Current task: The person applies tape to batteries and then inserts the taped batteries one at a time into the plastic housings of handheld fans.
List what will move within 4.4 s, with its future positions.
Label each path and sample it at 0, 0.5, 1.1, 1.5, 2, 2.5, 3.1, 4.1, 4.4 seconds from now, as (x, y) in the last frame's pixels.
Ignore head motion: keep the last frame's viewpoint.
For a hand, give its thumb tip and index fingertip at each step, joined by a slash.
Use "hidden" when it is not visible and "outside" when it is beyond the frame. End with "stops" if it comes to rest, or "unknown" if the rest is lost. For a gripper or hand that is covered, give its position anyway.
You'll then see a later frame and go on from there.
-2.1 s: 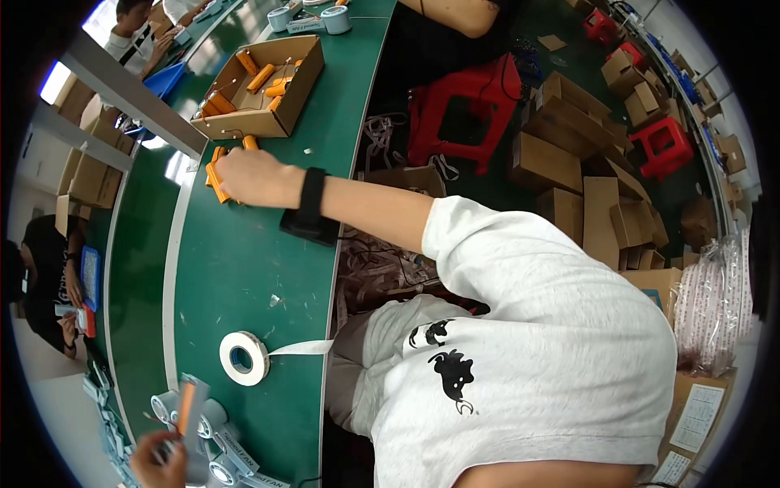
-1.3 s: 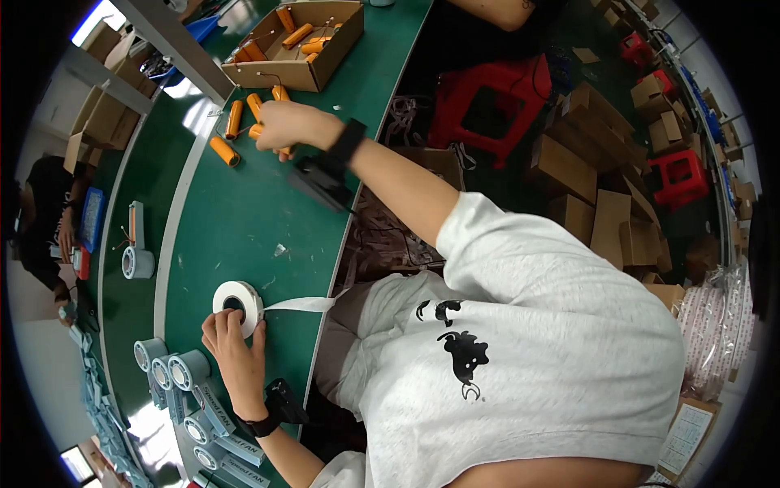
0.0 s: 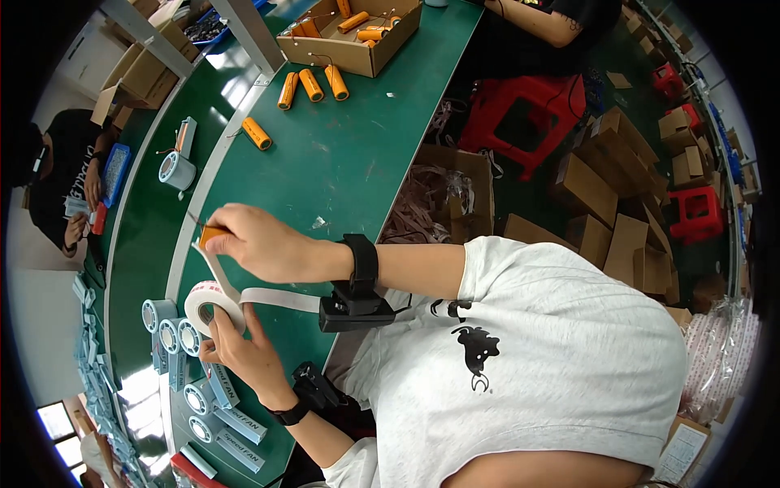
white tape roll: (214, 309) (237, 273) (265, 274) stops
orange battery with wire: (214, 237) (243, 200) (257, 198) (249, 267) (257, 300) (249, 330) hidden hidden hidden
orange battery with wire: (256, 133) (256, 133) (256, 133) (256, 133) (256, 133) (256, 133) (256, 133) (267, 155) (270, 161)
light blue fan housing: (201, 351) (201, 351) (205, 344) (212, 349) (247, 341) (247, 346) (222, 367) (122, 225) (153, 222)
left hand: (246, 310)/(222, 301) (272, 283)/(254, 277) (194, 352)/(180, 333) (207, 339)/(190, 322) (260, 353)/(234, 338) (247, 337)/(239, 332) (230, 341)/(224, 331) (119, 252)/(104, 237) (164, 245)/(141, 233)
right hand: (209, 250)/(215, 247) (240, 163)/(231, 171) (242, 187)/(232, 171) (242, 275)/(224, 254) (251, 312)/(235, 300) (257, 335)/(243, 330) (252, 344)/(249, 334) (241, 134)/(248, 122) (258, 159)/(259, 163)

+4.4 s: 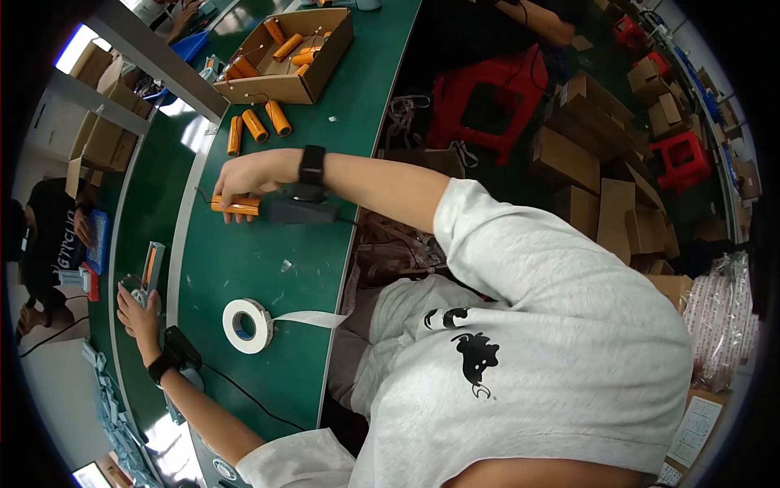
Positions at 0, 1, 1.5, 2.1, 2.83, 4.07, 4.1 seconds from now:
white tape roll: (247, 326) (207, 360) (207, 366) (244, 325) (240, 318) stops
orange battery with wire: (236, 205) (210, 307) (181, 299) (187, 166) (211, 315) hidden hidden
light blue fan housing: (144, 279) (154, 225) stops
light blue fan housing: (229, 438) (229, 438) (229, 438) (229, 438) (261, 412) (240, 433) (240, 435)
left hand: (159, 298)/(136, 290) (233, 368)/(209, 360) (237, 366)/(218, 356) (272, 339)/(255, 326) (255, 418)/(221, 417) (256, 415)/(252, 413) (255, 416)/(250, 414)
right hand: (224, 207)/(226, 210) (215, 326)/(213, 307) (188, 318)/(193, 313) (180, 148)/(176, 155) (205, 315)/(188, 303) (285, 405)/(279, 406) (284, 406)/(278, 406)

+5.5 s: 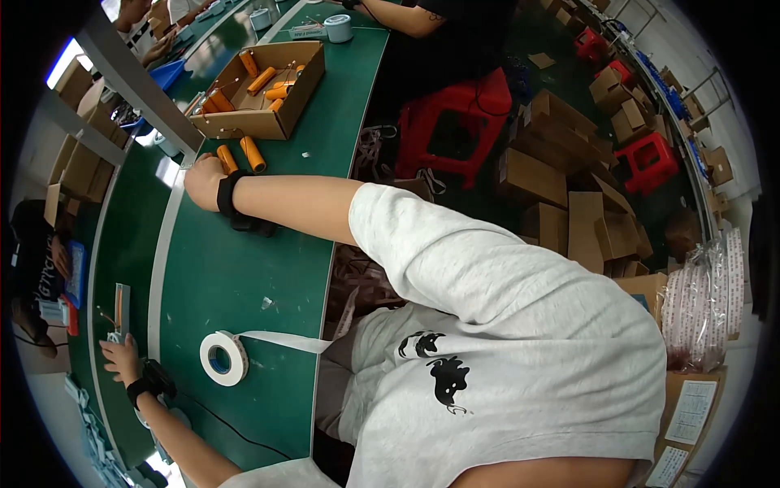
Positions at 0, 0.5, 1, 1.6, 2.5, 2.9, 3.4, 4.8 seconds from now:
white tape roll: (223, 357) (217, 364) (188, 410) (201, 398) (230, 342) stops
orange battery with wire: (213, 216) (234, 328) (251, 323) (189, 366) (201, 225) (243, 252) (206, 339) hidden
light blue fan housing: (119, 323) (129, 229) stops
light blue fan housing: (174, 432) (174, 432) (174, 432) (174, 432) (174, 432) (183, 433) (230, 420) (223, 432)
left hand: (116, 335)/(94, 336) (243, 373)/(219, 368) (216, 408)/(193, 404) (231, 387)/(208, 392) (205, 350)/(194, 343) (188, 435)/(160, 429) (211, 415)/(180, 419) (215, 426)/(199, 416)
right hand: (197, 186)/(197, 174) (247, 349)/(253, 332) (229, 340)/(241, 341) (201, 377)/(202, 366) (189, 201)/(178, 206) (227, 246)/(217, 238) (222, 356)/(205, 339) (235, 417)/(230, 411)

